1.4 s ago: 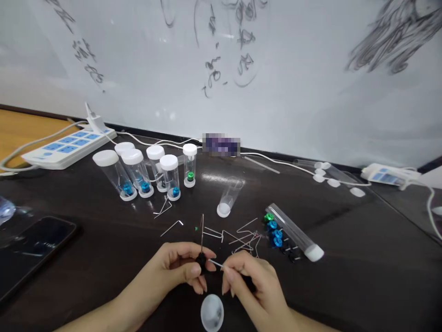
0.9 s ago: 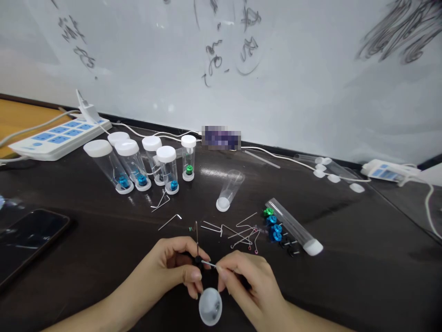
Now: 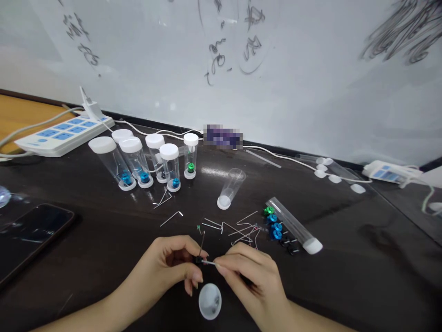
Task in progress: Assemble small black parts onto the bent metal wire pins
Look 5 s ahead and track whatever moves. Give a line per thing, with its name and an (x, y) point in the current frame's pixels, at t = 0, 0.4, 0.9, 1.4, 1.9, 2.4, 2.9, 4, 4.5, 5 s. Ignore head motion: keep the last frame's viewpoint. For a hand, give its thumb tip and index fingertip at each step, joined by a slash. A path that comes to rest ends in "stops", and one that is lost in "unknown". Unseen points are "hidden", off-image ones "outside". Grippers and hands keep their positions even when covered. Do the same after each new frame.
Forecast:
black part with green-tipped bent wire pin: (199, 259) (199, 263) (193, 251) (194, 254) (194, 258) (192, 249) (193, 245) (195, 256) stops
small silver hex key: (210, 263) (210, 267) (209, 256) (209, 262) (208, 263) (212, 253) (208, 251) (209, 262) stops
left hand: (206, 273)/(206, 262) (209, 271)/(210, 271) (206, 255)/(206, 264) (208, 262)/(208, 268) (208, 268)/(207, 268) (207, 254)/(203, 260) (206, 251)/(202, 253) (209, 263)/(207, 267) (208, 258)/(207, 261) (208, 260)/(208, 264)
right hand: (223, 267)/(213, 270) (224, 272)/(218, 286) (222, 272)/(215, 263) (226, 268)/(214, 265) (225, 269)/(211, 265) (220, 274)/(213, 254) (225, 269)/(211, 254) (224, 265)/(211, 264) stops

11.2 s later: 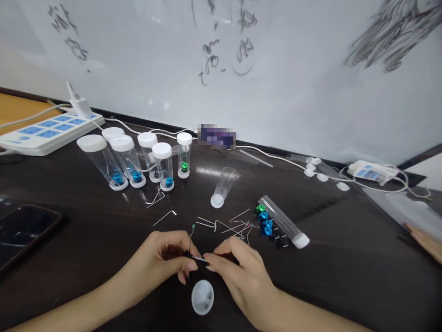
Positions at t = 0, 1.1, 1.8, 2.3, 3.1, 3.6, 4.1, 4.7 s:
left hand: (200, 265)/(198, 264) (202, 269)/(201, 268) (201, 259)/(201, 269) (201, 249)/(198, 261) (201, 253)/(199, 264) (201, 260)/(200, 269) stops
right hand: (218, 261)/(204, 262) (213, 266)/(201, 264) (210, 265)/(204, 253) (212, 270)/(200, 251) (213, 269)/(198, 252) (218, 265)/(200, 261) (222, 274)/(205, 260) (219, 273)/(206, 260)

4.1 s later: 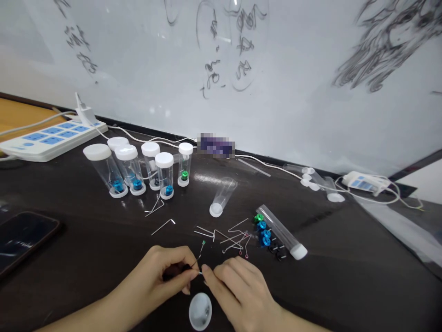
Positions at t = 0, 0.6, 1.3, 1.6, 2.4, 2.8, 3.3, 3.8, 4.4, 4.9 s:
left hand: (201, 272)/(199, 281) (201, 274)/(198, 283) (198, 287)/(197, 287) (201, 287)/(198, 287) (203, 274)/(197, 280) (200, 269)/(196, 274) (201, 274)/(195, 278) (201, 277)/(195, 281) (197, 281)/(197, 291) (200, 266)/(194, 271)
right hand: (221, 286)/(203, 271) (217, 285)/(204, 271) (217, 286)/(203, 280) (217, 283)/(201, 279) (219, 277)/(203, 268) (215, 275)/(202, 267) (210, 276)/(205, 278) (213, 274)/(207, 282) (215, 283)/(200, 281) (214, 278)/(200, 260)

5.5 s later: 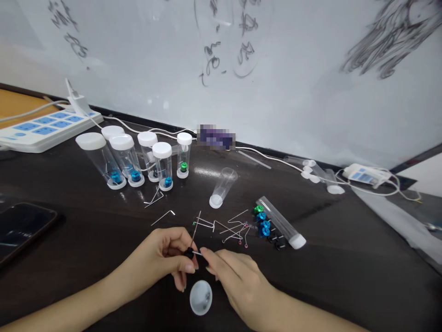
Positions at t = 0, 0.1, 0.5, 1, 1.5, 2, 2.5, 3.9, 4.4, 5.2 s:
black part with green-tipped bent wire pin: (190, 250) (190, 251) (190, 248) (191, 252) (197, 257) (187, 233) (186, 231) (191, 232) stops
small silver hex key: (198, 253) (198, 253) (199, 252) (201, 256) (206, 258) (212, 235) hidden hidden (212, 243) (215, 236)
small black knob screw: hidden hidden hidden hidden hidden hidden hidden (222, 289) (228, 260) hidden
left hand: (198, 266)/(195, 255) (199, 266)/(194, 257) (200, 261)/(195, 253) (201, 261)/(199, 262) (203, 262)/(206, 264) (195, 227)/(193, 235) (192, 226)/(190, 233) (198, 242)/(197, 231) (197, 237)/(195, 230) (196, 235)/(194, 229)
right hand: (219, 273)/(203, 253) (220, 275)/(203, 254) (211, 271)/(200, 249) (213, 266)/(197, 247) (208, 262)/(205, 270) (220, 246)/(214, 249) (273, 220)/(262, 218) (224, 293)/(220, 292) (222, 255)/(217, 261) (243, 154)/(227, 146)

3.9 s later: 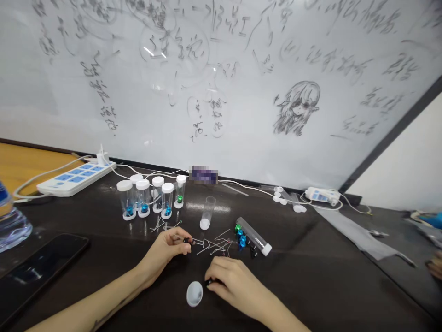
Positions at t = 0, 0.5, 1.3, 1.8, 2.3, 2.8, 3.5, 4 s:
black part with green-tipped bent wire pin: (187, 241) (187, 239) (187, 240) (187, 239) (185, 237) (185, 240) (187, 244) (189, 252)
small black knob screw: (209, 281) (212, 257) hidden hidden (202, 253) (202, 260) (201, 250) (199, 255)
left hand: (192, 247)/(191, 240) (191, 242)/(189, 239) (190, 242)/(189, 241) (192, 242)/(189, 240) (189, 239)/(187, 236) (190, 244)/(187, 239) (191, 251)/(190, 245) (194, 260)/(189, 251)
right hand: (210, 284)/(208, 283) (208, 254)/(204, 259) (223, 186)/(212, 181) (238, 194)/(231, 189) (199, 255)/(194, 254) (199, 263)/(189, 256) (201, 253)/(199, 249) (198, 259)/(198, 255)

